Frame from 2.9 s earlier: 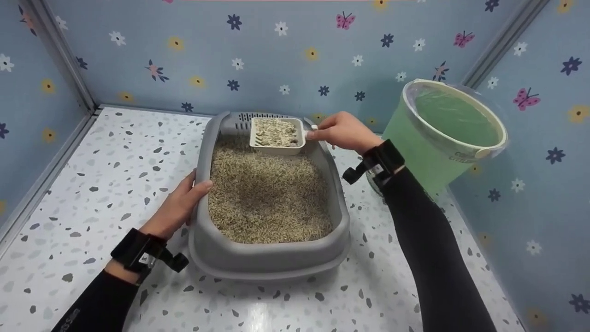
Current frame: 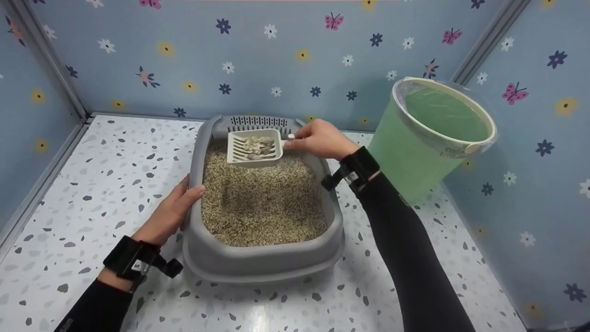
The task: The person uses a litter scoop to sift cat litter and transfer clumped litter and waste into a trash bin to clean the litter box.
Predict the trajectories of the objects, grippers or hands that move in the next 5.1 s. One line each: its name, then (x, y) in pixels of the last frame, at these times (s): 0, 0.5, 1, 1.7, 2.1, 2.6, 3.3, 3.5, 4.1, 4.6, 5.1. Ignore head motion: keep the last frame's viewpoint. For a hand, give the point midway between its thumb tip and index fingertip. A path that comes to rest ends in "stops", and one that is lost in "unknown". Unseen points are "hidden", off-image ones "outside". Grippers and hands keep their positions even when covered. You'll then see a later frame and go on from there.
white slotted litter scoop: hidden (271, 148) (284, 153) (278, 152) (287, 152) (308, 135) (416, 84) (437, 90) (446, 104) (446, 102) (445, 90)
clumps of cat litter: hidden (266, 149) (279, 155) (274, 155) (282, 155) (306, 138) (415, 85) (435, 91) (435, 114) hidden hidden

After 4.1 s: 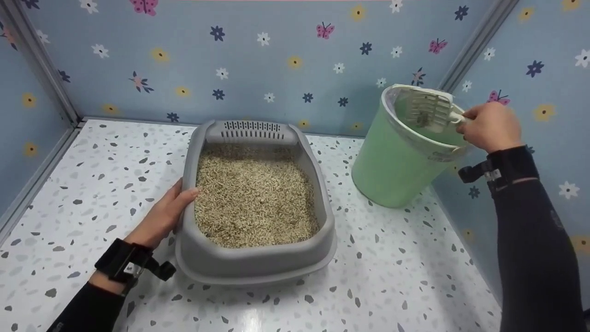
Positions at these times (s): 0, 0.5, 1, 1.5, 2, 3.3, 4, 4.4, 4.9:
white slotted litter scoop: (432, 110) (432, 107) (431, 96) (352, 106) (277, 150) (261, 182) stops
left hand: (187, 173) (188, 175) (187, 175) (188, 174) (187, 175) (186, 175) (183, 186) (193, 209) (176, 196)
right hand: (453, 120) (457, 121) (446, 115) (372, 124) (298, 156) (276, 160) (310, 168) (307, 174) (312, 184)

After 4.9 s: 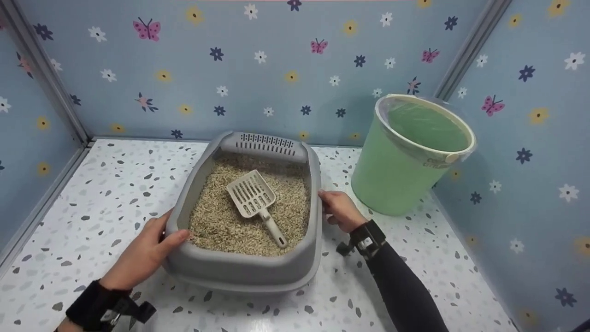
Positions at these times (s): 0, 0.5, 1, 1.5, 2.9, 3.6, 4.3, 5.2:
gray plastic litter box: (247, 212) (243, 210) (238, 205) (236, 203) (245, 194) (244, 189) stops
left hand: (177, 210) (158, 203) (148, 184) (144, 203) (146, 193) (162, 212) (165, 196) (199, 197)
right hand: (311, 194) (315, 186) (315, 194) (330, 187) (337, 204) (330, 200) (330, 189) (335, 191)

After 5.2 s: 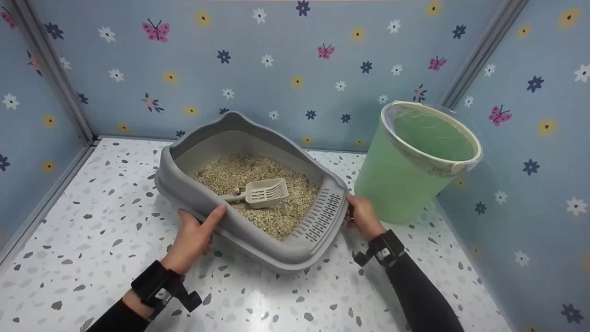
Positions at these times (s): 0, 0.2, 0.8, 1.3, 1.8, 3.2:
gray plastic litter box: (252, 193) (256, 193) (258, 193) (265, 196) (265, 196) hidden
left hand: (202, 199) (198, 190) (205, 199) (200, 186) (205, 200) unknown
right hand: (338, 197) (338, 208) (333, 190) (333, 212) (319, 191) unknown

